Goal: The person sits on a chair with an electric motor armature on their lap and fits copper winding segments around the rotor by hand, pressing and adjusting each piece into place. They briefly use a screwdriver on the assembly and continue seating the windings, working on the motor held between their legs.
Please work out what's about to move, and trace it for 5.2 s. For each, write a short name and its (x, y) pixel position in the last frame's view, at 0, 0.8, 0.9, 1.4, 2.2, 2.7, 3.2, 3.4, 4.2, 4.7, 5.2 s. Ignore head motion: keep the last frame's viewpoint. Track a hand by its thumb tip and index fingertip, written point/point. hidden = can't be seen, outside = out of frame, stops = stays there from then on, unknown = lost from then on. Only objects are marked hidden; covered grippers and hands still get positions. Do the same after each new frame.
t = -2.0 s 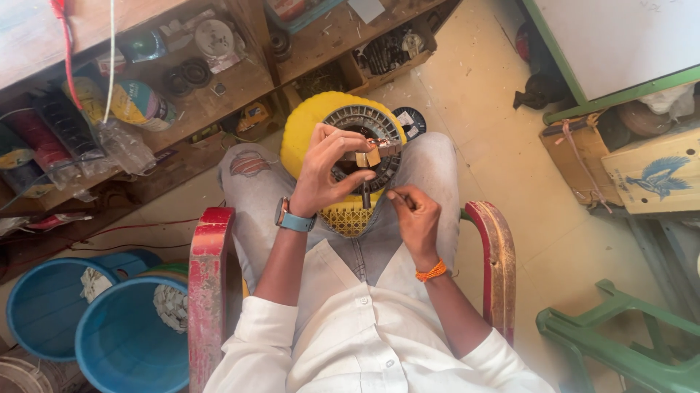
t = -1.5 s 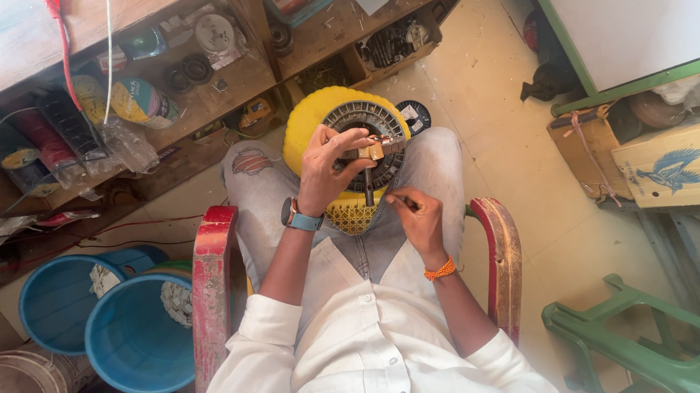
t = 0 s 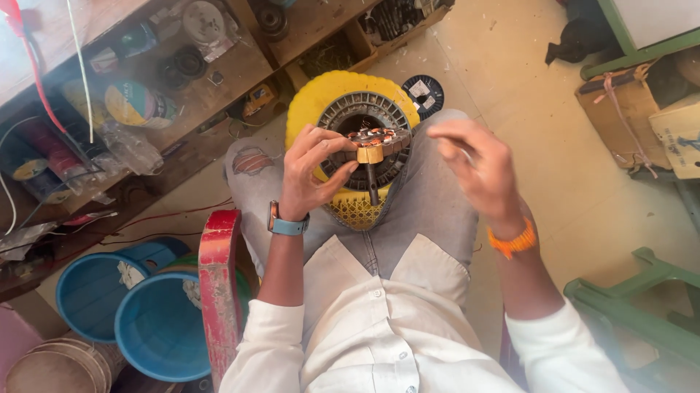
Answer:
thin copper winding wire: (420, 134) (369, 125) (369, 125) (372, 125) (392, 160) (396, 172) (381, 139) (368, 125) (353, 132) (382, 173) (394, 182)
left hand: (354, 164)/(350, 146) (354, 172)/(346, 146) (355, 171)/(348, 150) (360, 166)/(356, 148) (358, 180)/(336, 132) (365, 160)/(354, 134) (361, 156)/(353, 136) (362, 155)/(353, 135) (358, 131)/(355, 72) (362, 133)/(360, 118) (372, 167)/(361, 136)
right hand: (440, 145)/(438, 133) (384, 101)/(373, 120) (385, 100)/(373, 119) (390, 97)/(376, 117) (406, 156)/(401, 159) (405, 176)/(405, 179) (391, 140)/(389, 138) (376, 117)/(377, 115) (353, 127)/(363, 123) (388, 181)/(393, 181) (403, 193)/(401, 190)

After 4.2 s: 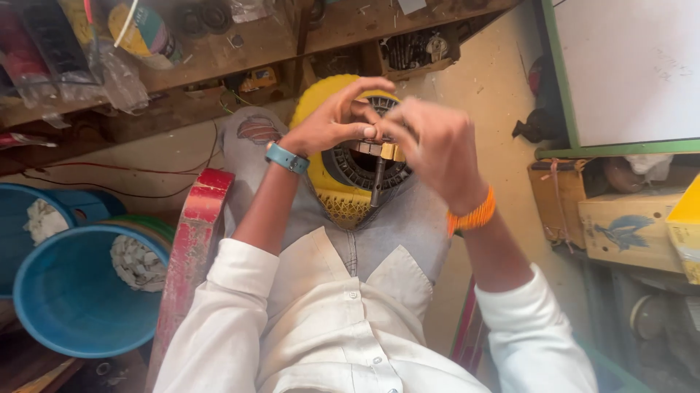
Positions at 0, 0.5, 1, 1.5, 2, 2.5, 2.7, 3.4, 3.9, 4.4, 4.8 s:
thin copper winding wire: (383, 130) (388, 178) (387, 192) (416, 144) (387, 123) (384, 153) (383, 168) (432, 171) (408, 126) (391, 101) (384, 164)
left hand: (378, 132)/(390, 80) (381, 136)/(382, 122) (381, 170)/(381, 138) (380, 159)/(381, 140) (371, 123)/(356, 92) (381, 140)/(395, 109) (382, 140)/(392, 121) (389, 156)/(388, 140) (389, 156)/(388, 140) (389, 119)/(375, 62) (382, 136)/(398, 97)
right hand: (384, 125)/(394, 125) (392, 186)/(395, 188) (394, 204)/(391, 201) (434, 147)/(429, 137) (389, 109)/(394, 105) (386, 156)/(398, 153) (386, 176)/(395, 177) (455, 183)/(461, 189) (416, 106)/(423, 109) (390, 73)/(399, 74) (391, 165)/(396, 169)

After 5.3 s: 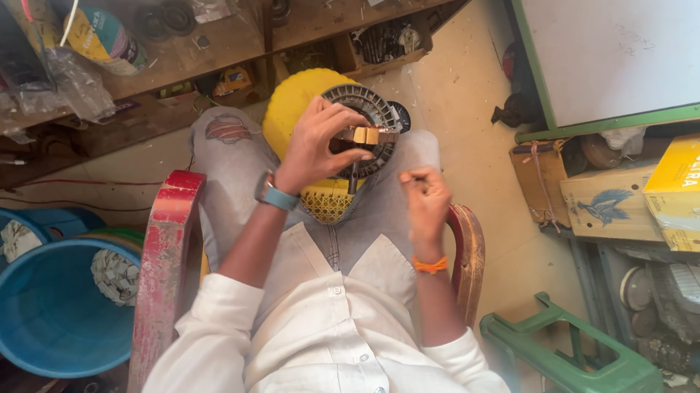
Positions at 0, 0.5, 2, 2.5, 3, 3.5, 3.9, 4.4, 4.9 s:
thin copper winding wire: (388, 167) (372, 112) (350, 152) (355, 159) (350, 175) (354, 187) (348, 185) stops
left hand: (366, 155)/(362, 125) (364, 145)/(363, 123) (351, 111)/(357, 106) (350, 111)/(356, 104) (353, 124)/(360, 110) (366, 156)/(375, 137) (369, 163)/(365, 142) (358, 148)/(366, 132) (342, 149)/(352, 132)
right hand: (401, 173)/(406, 178) (379, 99)/(385, 103) (347, 160)/(352, 163) (356, 169)/(359, 172) (347, 185)/(350, 190) (360, 196)/(363, 197) stops

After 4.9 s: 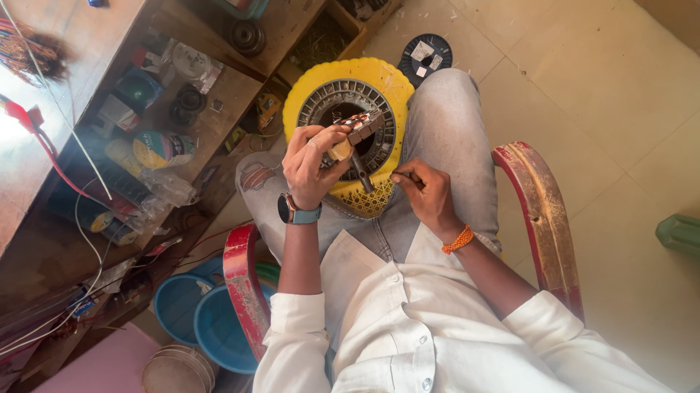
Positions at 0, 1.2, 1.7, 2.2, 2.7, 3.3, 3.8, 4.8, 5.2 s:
thin copper winding wire: (380, 171) (386, 168) (381, 170) (381, 163) (377, 164) (377, 166) (377, 168) (375, 169) (395, 169)
left hand: (346, 149)/(341, 134) (353, 145)/(346, 130) (345, 145)/(340, 128) (357, 151)/(348, 137) (349, 147)/(339, 130) (351, 149)/(341, 133) (344, 153)/(339, 134) (363, 165)/(327, 122) (347, 142)/(331, 119)
right hand: (393, 176)/(399, 176) (399, 173)/(404, 174) (397, 178)/(396, 175) (397, 180)/(392, 169) (399, 181)/(392, 174) (400, 183)/(393, 176) (403, 183)/(393, 177) (390, 183)/(390, 179) (415, 182)/(418, 177)

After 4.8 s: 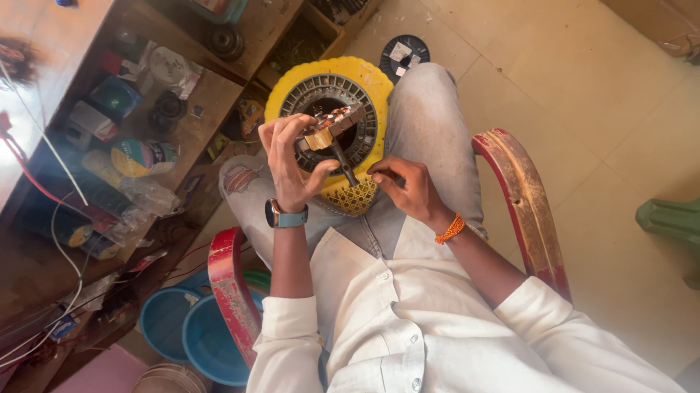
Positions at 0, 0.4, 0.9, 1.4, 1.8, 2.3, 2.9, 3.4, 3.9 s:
thin copper winding wire: (358, 165) (377, 163) (323, 103) (326, 87) (314, 85) (325, 146) (393, 136) (323, 111) (326, 108)
left hand: (345, 160)/(307, 117) (329, 139)/(311, 115) (333, 136)/(319, 121) (336, 139)/(325, 122) (316, 137)/(291, 120) (317, 119)/(306, 93) (345, 143)/(322, 120) (342, 134)/(326, 119) (343, 135)/(327, 119)
right hand: (373, 178)/(373, 174) (398, 174)/(401, 169) (321, 88)/(328, 91) (315, 65)/(322, 65) (284, 60)/(292, 54) (330, 141)/(340, 141) (413, 140)/(414, 144) (329, 95)/(325, 95) (326, 92)/(327, 92)

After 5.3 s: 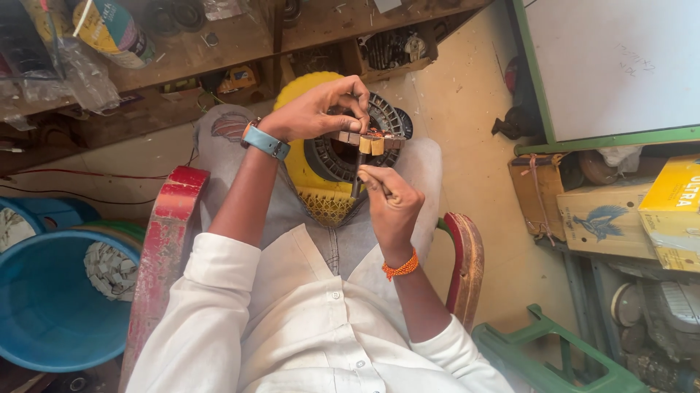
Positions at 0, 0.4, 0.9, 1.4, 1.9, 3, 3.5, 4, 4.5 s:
thin copper winding wire: (360, 163) (353, 160) (366, 176) (391, 138) (374, 111) (353, 173) (403, 157) (383, 116) (369, 110)
left hand: (362, 129)/(361, 104) (361, 125)/(357, 97) (358, 148)/(358, 122) (364, 150)/(364, 131) (361, 121)/(352, 85) (362, 143)/(366, 123) (363, 150)/(367, 132) (367, 152)/(364, 130) (365, 120)/(360, 79)
right hand: (361, 172)/(363, 165) (349, 172)/(350, 165) (374, 184)/(374, 179) (403, 145)/(404, 137) (376, 92)/(374, 87) (349, 187)/(352, 189) (420, 164)/(424, 164) (389, 99)/(400, 101) (371, 92)/(383, 91)

